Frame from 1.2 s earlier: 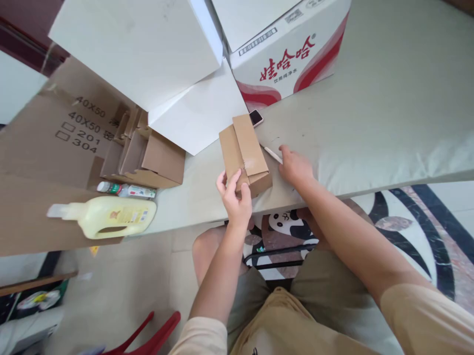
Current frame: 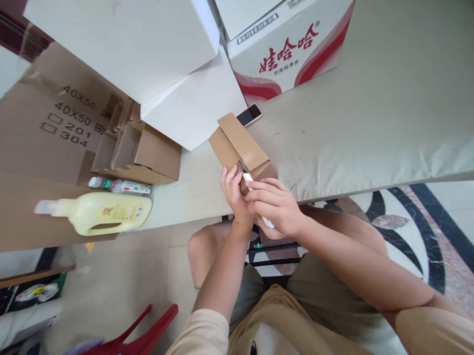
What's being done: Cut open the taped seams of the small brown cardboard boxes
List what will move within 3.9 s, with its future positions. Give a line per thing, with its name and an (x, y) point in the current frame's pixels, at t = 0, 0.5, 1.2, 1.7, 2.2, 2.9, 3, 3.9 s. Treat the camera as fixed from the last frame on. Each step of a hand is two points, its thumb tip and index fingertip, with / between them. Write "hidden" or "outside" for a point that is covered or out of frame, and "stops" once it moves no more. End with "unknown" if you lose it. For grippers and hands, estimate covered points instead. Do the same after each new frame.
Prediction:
white utility knife: (256, 195) (258, 195) (286, 208) (281, 217) (267, 199) (264, 199) (266, 201) (262, 197)
right hand: (257, 216)/(249, 216) (256, 210)/(252, 214) (281, 218)/(279, 228) (274, 225)/(266, 232) (263, 204)/(255, 207) (258, 205)/(256, 210) (259, 207)/(257, 212) (258, 204)/(255, 208)

